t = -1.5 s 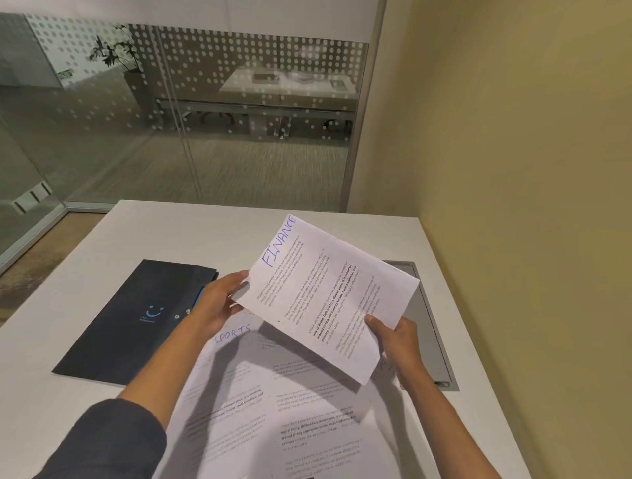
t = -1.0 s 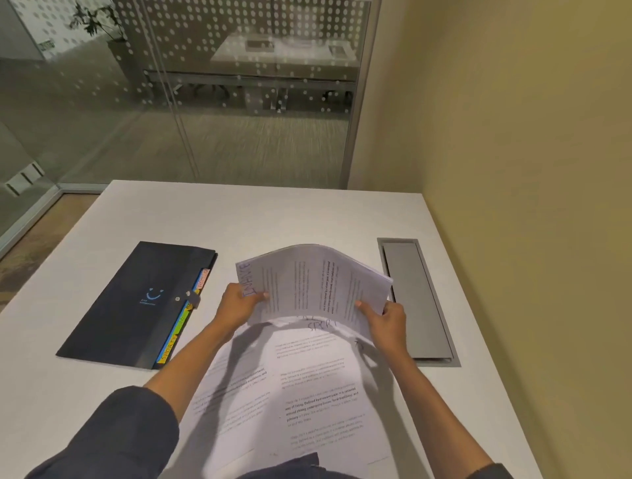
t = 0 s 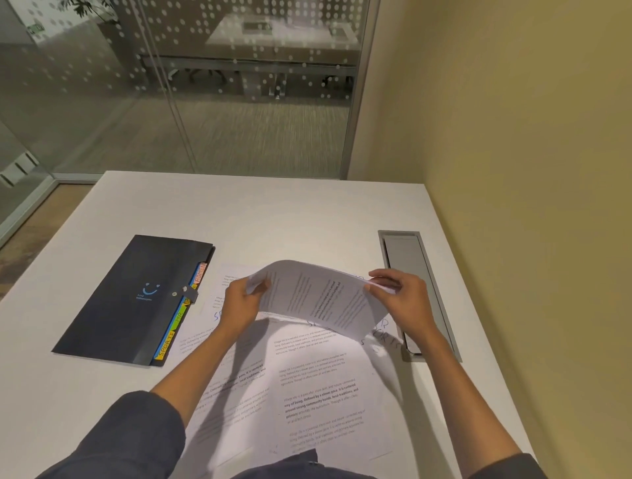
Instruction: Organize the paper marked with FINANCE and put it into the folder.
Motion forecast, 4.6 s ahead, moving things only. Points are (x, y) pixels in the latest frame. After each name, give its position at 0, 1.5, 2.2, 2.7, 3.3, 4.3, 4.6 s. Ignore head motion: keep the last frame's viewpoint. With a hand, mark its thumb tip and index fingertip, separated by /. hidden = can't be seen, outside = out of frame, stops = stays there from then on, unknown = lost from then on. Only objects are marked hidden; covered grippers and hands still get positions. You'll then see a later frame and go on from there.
stack of papers marked FINANCE: (318, 298) (331, 283) (337, 290) (337, 289) (337, 286) stops
left hand: (267, 282)/(272, 282) (302, 277)/(309, 268) (305, 280)/(312, 269) (305, 278)/(311, 266) (304, 280)/(311, 270) stops
right hand: (370, 286)/(371, 274) (396, 227)/(409, 202) (412, 218)/(411, 212) (397, 223)/(394, 216) (386, 214)/(406, 195) (384, 213)/(361, 224) (360, 228)/(376, 208)

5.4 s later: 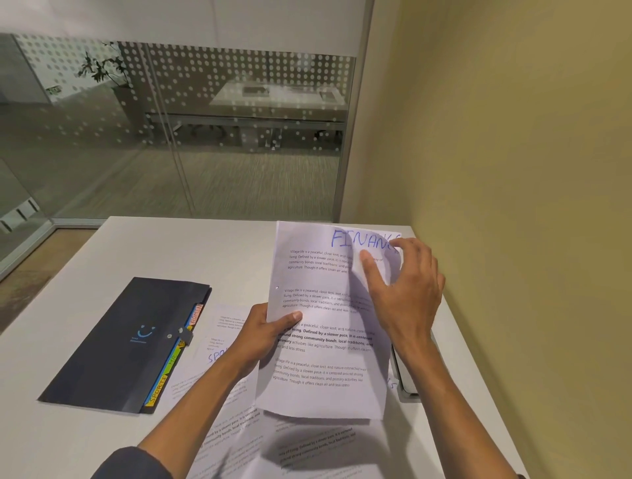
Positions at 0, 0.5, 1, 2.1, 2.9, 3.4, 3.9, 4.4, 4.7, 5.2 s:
stack of papers marked FINANCE: (329, 319) (328, 321) (327, 319) (325, 314) (324, 318) (323, 315) (313, 317) (314, 342) (313, 345) (288, 314)
left hand: (300, 314)/(306, 305) (299, 316)/(305, 308) (298, 314)/(303, 305) (296, 311)/(300, 302) (295, 313)/(300, 305) (291, 311)/(297, 302) (279, 322)/(282, 312) (286, 330)/(288, 323) (287, 333)/(288, 325) (253, 306)/(245, 303)
right hand: (367, 254)/(391, 245) (392, 253)/(396, 245) (373, 258)/(368, 252) (409, 244)/(371, 261) (378, 250)/(382, 252) (354, 277)/(358, 267) (343, 315)/(343, 306) (338, 328)/(343, 319) (337, 335)/(342, 326) (348, 333)/(350, 331)

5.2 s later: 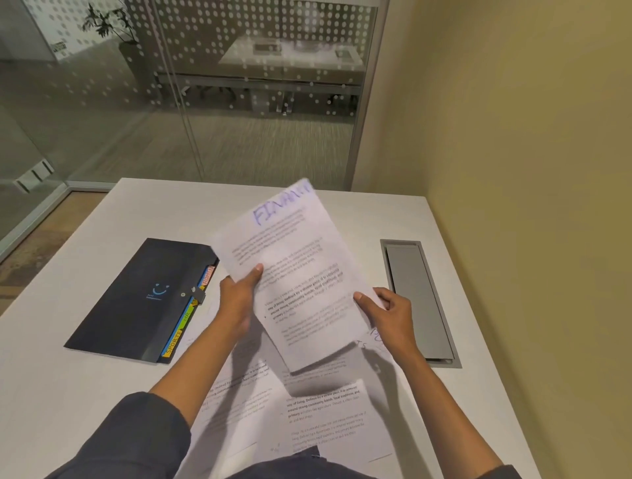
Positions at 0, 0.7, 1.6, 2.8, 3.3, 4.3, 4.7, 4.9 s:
stack of papers marked FINANCE: (298, 276) (318, 270) (314, 298) (332, 296) (344, 270) (262, 303) (257, 308) (254, 310)
left hand: (264, 266)/(256, 264) (238, 247)/(248, 247) (267, 312)/(264, 305) (286, 267)/(295, 276) (292, 276)/(291, 277) (217, 315)/(225, 311) (149, 323)/(145, 325) (157, 320)/(144, 312)
right hand: (358, 296)/(359, 294) (365, 288)/(368, 282) (351, 319)/(358, 316) (356, 282)/(362, 293) (378, 271)/(373, 267) (286, 318)/(286, 311) (276, 323)/(280, 318) (273, 324)/(276, 320)

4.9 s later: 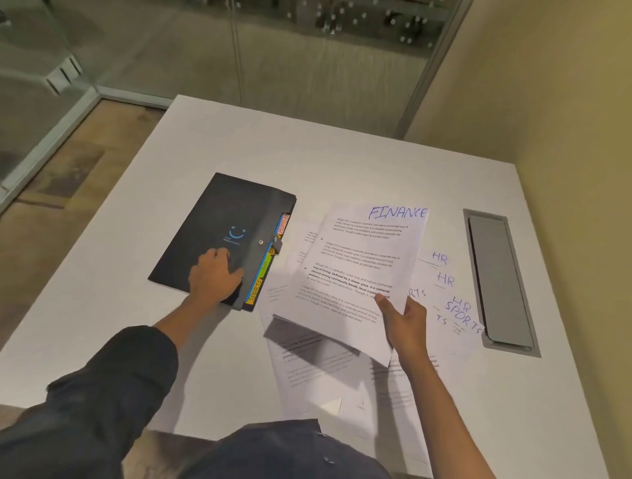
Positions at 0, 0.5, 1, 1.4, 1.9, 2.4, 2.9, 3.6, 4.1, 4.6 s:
stack of papers marked FINANCE: (355, 277) (352, 265) (344, 270) (344, 274) (342, 275) (343, 277) (340, 276) (311, 269) (292, 241) (289, 234)
black expanding folder with smiley face: (225, 239) (225, 239) (221, 238) (220, 240) (220, 241) (220, 239) (220, 239) (219, 236) (224, 237) (241, 235)
left hand: (243, 268)/(227, 257) (266, 268)/(242, 230) (259, 260)/(254, 229) (256, 270)/(272, 244) (258, 267)/(266, 240) (254, 265)/(250, 246) (259, 275)/(254, 243) (235, 251)/(238, 244) (244, 255)/(239, 256) (263, 250)/(259, 247)
right hand: (379, 295)/(378, 290) (375, 284)/(374, 281) (370, 287)/(369, 285) (372, 292)/(370, 290) (371, 294)/(369, 291) (369, 295)/(367, 291) (367, 295)/(366, 291) (340, 280)/(339, 274) (318, 251)/(322, 247) (292, 241)/(297, 236)

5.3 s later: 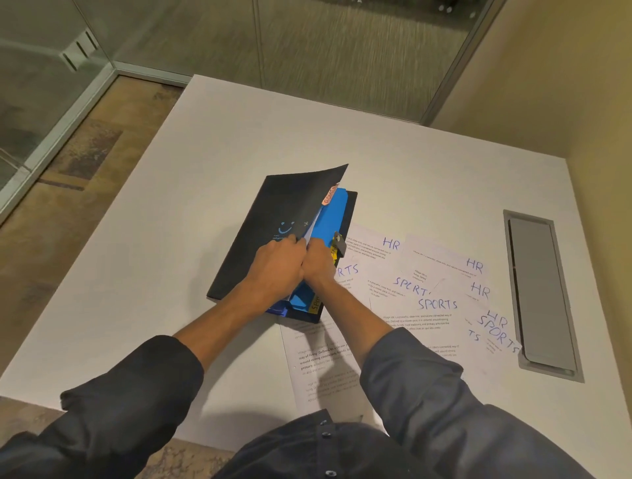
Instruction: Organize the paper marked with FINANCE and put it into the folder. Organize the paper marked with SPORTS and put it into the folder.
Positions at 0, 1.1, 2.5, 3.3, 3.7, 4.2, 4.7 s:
printed sheet marked SPORTS: (427, 330) (430, 378) (495, 384) (480, 365) (487, 366) (489, 361) (485, 337)
printed sheet marked SPORTS: (321, 346) (347, 354) (386, 370) (396, 370) (397, 367) (412, 367) (443, 351)
left hand: (305, 257)/(304, 240) (337, 314)/(332, 291) (395, 352)/(371, 314) (368, 343)/(327, 328) (356, 342)/(329, 326) (356, 315)/(350, 312) (373, 277)/(371, 265)
right hand: (301, 247)/(304, 250) (406, 363)/(421, 339) (518, 378)/(510, 372) (501, 366)/(494, 359) (508, 369)/(501, 361) (509, 365)/(502, 354) (502, 337)/(508, 331)

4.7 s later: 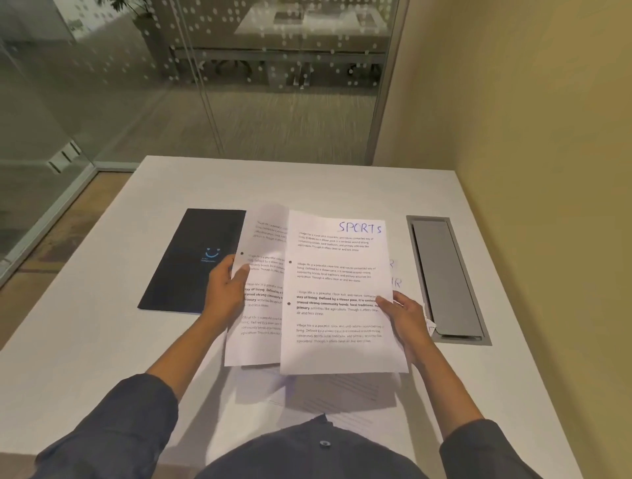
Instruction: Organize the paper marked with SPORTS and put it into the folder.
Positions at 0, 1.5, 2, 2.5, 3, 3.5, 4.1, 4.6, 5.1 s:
printed sheet marked SPORTS: (340, 292) (329, 287) (333, 293) (337, 299) (332, 296) (323, 296) (326, 300) (320, 300) (315, 303)
printed sheet marked SPORTS: (265, 286) (308, 233) hidden hidden hidden hidden hidden hidden hidden
printed sheet marked SPORTS: (342, 388) (342, 388) (342, 388) (342, 388) (342, 388) (342, 388) (342, 388) (377, 379) (380, 374)
left hand: (254, 264)/(253, 257) (300, 280)/(302, 273) (307, 276)/(307, 268) (307, 299)/(306, 286) (299, 298)/(301, 291) (294, 307)/(298, 294) (295, 307)/(299, 294) (289, 307)/(290, 295) (285, 312)/(285, 297)
right hand: (377, 301)/(379, 294) (360, 283)/(360, 276) (366, 281)/(365, 272) (365, 303)/(368, 290) (366, 306)/(365, 299) (409, 335)/(413, 340) (402, 341)/(433, 350) (374, 348)/(409, 343) (383, 345)/(412, 341)

